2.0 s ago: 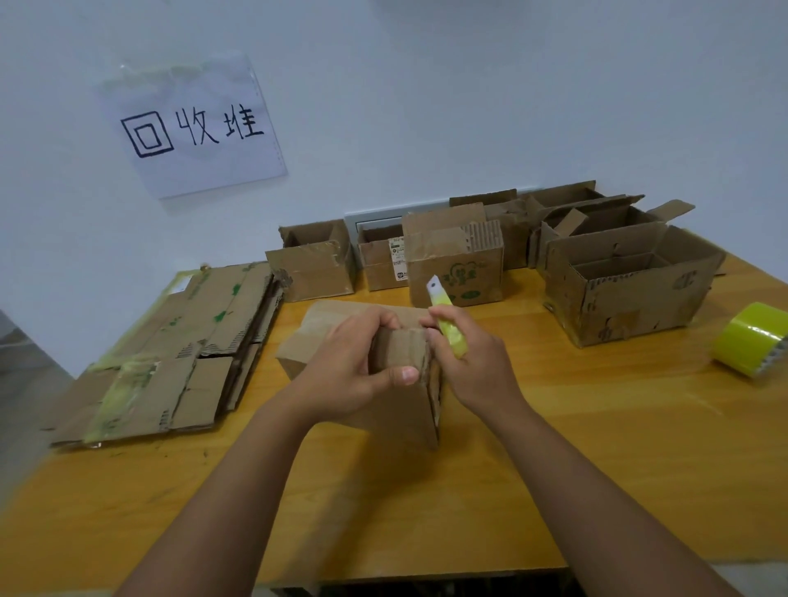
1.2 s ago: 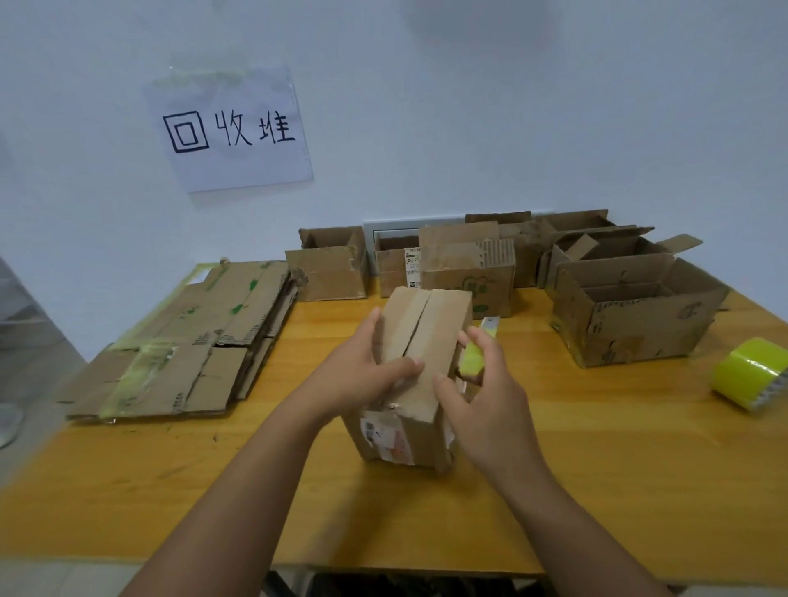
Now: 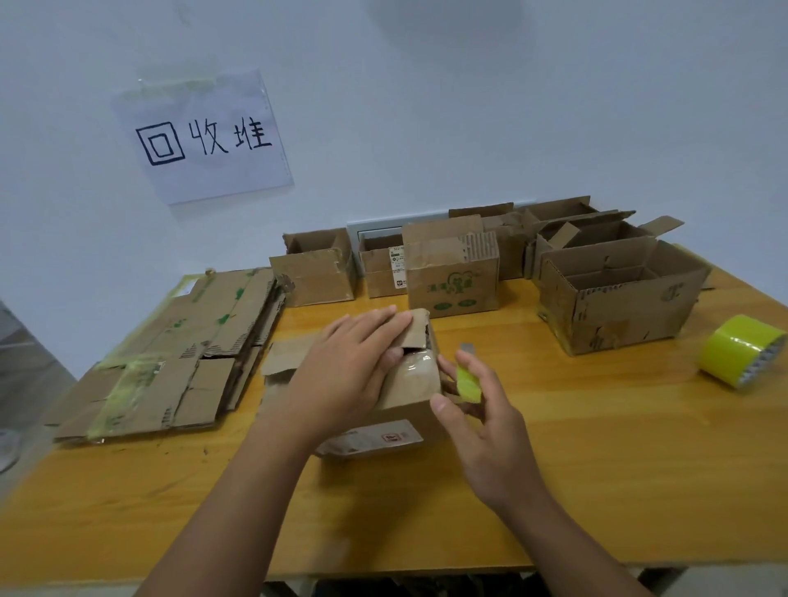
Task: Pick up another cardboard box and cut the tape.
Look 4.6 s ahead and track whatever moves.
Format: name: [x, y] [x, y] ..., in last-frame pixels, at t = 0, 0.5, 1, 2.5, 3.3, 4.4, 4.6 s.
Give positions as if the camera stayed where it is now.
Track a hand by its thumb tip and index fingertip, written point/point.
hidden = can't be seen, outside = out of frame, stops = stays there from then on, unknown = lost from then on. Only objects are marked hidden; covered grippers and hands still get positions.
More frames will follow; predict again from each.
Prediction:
cardboard box with white shipping label: [359, 384] [377, 390] [377, 391] [380, 374] [384, 376] [369, 375] [368, 373]
yellow utility knife: [468, 375] [508, 384] [505, 381] [498, 365] [501, 376] [522, 364] [496, 412]
left hand: [398, 345]/[408, 308] [423, 360]/[430, 326] [422, 364]/[429, 328] [451, 373]/[433, 349] [456, 406]/[432, 362] [410, 401]/[404, 399] [404, 393]/[400, 398]
right hand: [436, 399]/[451, 348] [492, 388]/[472, 373] [492, 384]/[484, 352] [484, 375]/[485, 340] [497, 380]/[482, 360] [515, 359]/[514, 347] [496, 413]/[488, 382]

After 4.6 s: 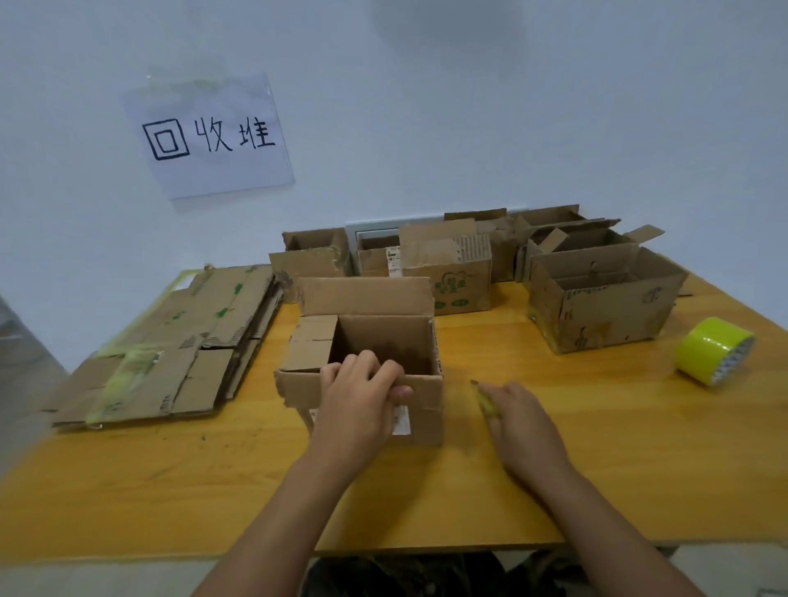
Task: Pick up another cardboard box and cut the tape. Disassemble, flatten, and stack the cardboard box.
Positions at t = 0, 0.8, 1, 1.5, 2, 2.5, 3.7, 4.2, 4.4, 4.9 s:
cardboard box with white shipping label: [366, 362] [340, 369] [339, 368] [313, 407] [308, 404] [319, 367] [302, 367] [259, 389] [281, 388] [266, 416]
left hand: [399, 381]/[395, 386] [322, 374]/[263, 329] [283, 369]/[286, 334] [184, 379]/[238, 376] [209, 405]/[189, 395] [236, 369]/[239, 364] [226, 346]/[219, 292] [167, 337]/[192, 338] [144, 365]/[179, 362] [123, 396]/[192, 403]
right hand: [485, 405]/[479, 376] [412, 367]/[403, 331] [411, 359]/[410, 316] [395, 416]/[365, 374] [363, 443]/[353, 402] [374, 336]/[425, 325] [360, 333]/[353, 367] [293, 367]/[307, 388] [232, 418]/[239, 383] [219, 487]/[230, 424]

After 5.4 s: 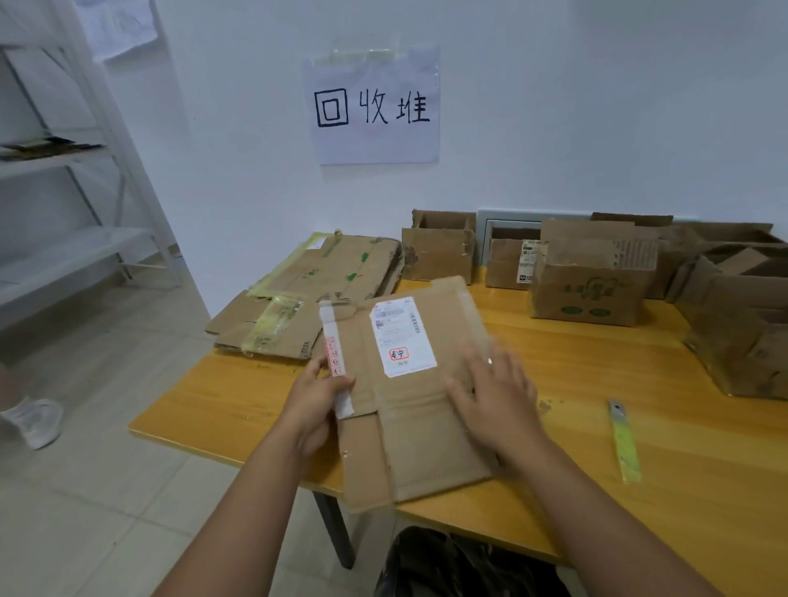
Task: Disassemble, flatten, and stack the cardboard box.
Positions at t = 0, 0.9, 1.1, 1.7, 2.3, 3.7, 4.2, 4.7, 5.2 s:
cardboard box with white shipping label: [409, 391] [475, 434] [469, 429] [460, 421] [467, 414] [377, 317] [322, 257] [332, 274] [334, 274]
left hand: [355, 381]/[344, 356] [481, 419]/[458, 367] [474, 403]/[462, 360] [487, 430]/[461, 381] [467, 413]/[458, 387] [358, 360]/[308, 308] [296, 267]/[276, 250] [302, 282]/[304, 278] [338, 302]/[327, 287]
right hand: [446, 376]/[462, 340] [466, 375]/[461, 345] [470, 373]/[475, 346] [473, 365]/[484, 340] [497, 444]/[512, 407] [398, 380]/[438, 315] [329, 283]/[361, 248] [342, 292]/[346, 282] [345, 296]/[347, 285]

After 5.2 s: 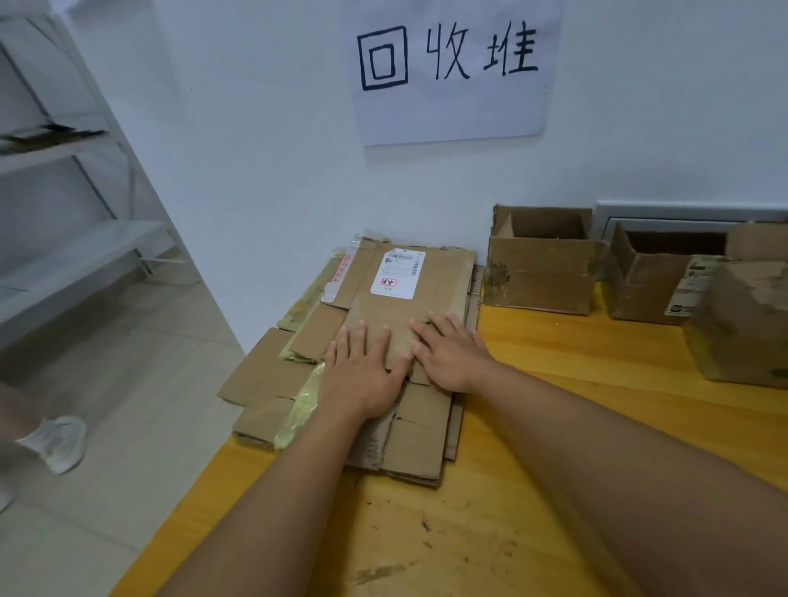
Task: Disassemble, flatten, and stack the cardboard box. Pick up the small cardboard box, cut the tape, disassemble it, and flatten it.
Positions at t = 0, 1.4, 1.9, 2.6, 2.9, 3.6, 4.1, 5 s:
small taped cardboard box: [543, 260] [548, 258] [590, 304] outside [720, 457] outside outside outside
left hand: [405, 353]/[384, 325] [569, 267]/[560, 231] [585, 301]/[594, 295] [739, 447]/[752, 436] [674, 468]/[594, 412] outside/[713, 414] outside/[707, 334] outside
right hand: [413, 341]/[411, 320] [615, 412]/[613, 374] [628, 396]/[660, 354] outside outside outside outside outside

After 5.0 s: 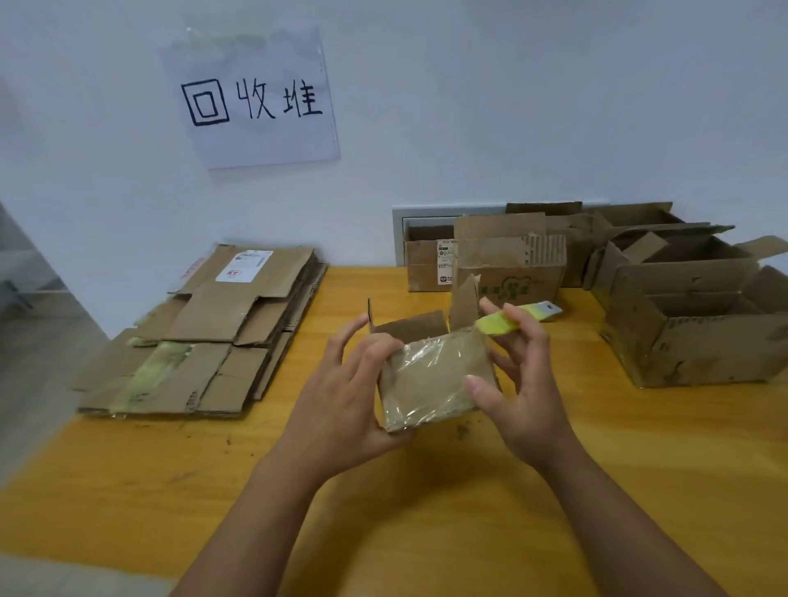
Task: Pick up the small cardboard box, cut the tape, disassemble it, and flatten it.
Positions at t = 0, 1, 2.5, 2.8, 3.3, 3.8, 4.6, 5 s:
yellow utility knife: [516, 318] [502, 337] [489, 298] [497, 317] [465, 346] [482, 344] [476, 342] [475, 347]
small taped cardboard box: [431, 367] [421, 375] [420, 366] [438, 374] [433, 360] [453, 359] stops
left hand: [424, 425]/[401, 342] [436, 472]/[384, 350] [414, 414]/[380, 335] [406, 352]/[403, 331] [403, 347]/[415, 334] [427, 361]/[411, 316] [430, 374]/[410, 319] [429, 373]/[408, 319]
right hand: [462, 378]/[496, 306] [452, 372]/[499, 321] [474, 327]/[462, 286] [455, 332]/[469, 311] [451, 347]/[448, 324] [465, 344]/[474, 320] [467, 343]/[473, 320] [466, 349]/[470, 327]

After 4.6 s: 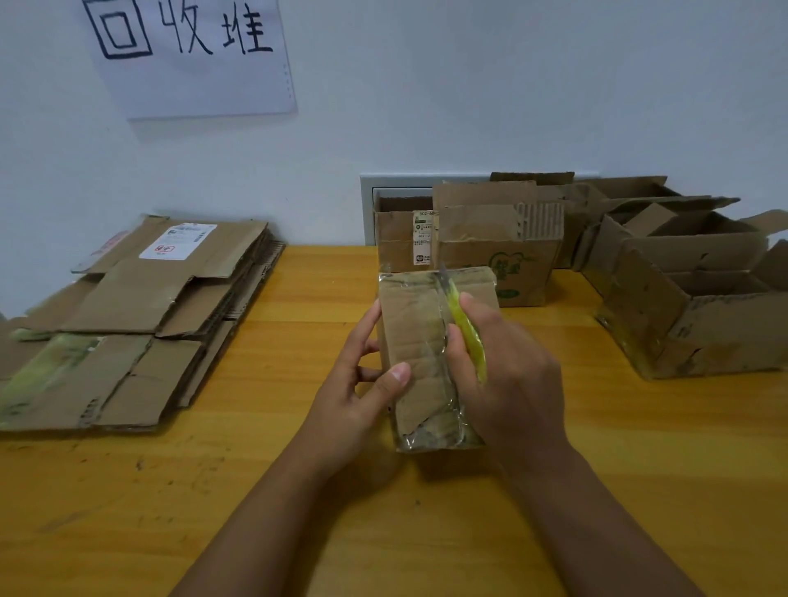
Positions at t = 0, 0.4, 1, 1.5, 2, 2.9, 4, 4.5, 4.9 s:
yellow utility knife: [464, 327] [462, 334] [460, 339] [453, 342] [444, 366] [441, 354] [435, 368] [448, 341] [449, 340]
small taped cardboard box: [437, 358] [438, 357] [434, 353] [426, 346] [406, 337] [396, 330] [372, 317] [397, 356] [388, 367]
left hand: [408, 370]/[381, 298] [407, 369]/[378, 298] [404, 359]/[376, 298] [397, 360]/[368, 293] [383, 346]/[345, 292] [397, 366]/[339, 297] [377, 351]/[320, 296] [406, 360]/[369, 334] [395, 368]/[406, 356]
right hand: [455, 329]/[462, 298] [454, 336]/[458, 308] [452, 340]/[452, 317] [448, 342]/[447, 316] [432, 361]/[428, 343] [432, 351]/[427, 333] [430, 363]/[419, 351] [442, 346]/[447, 294] [445, 341]/[445, 298]

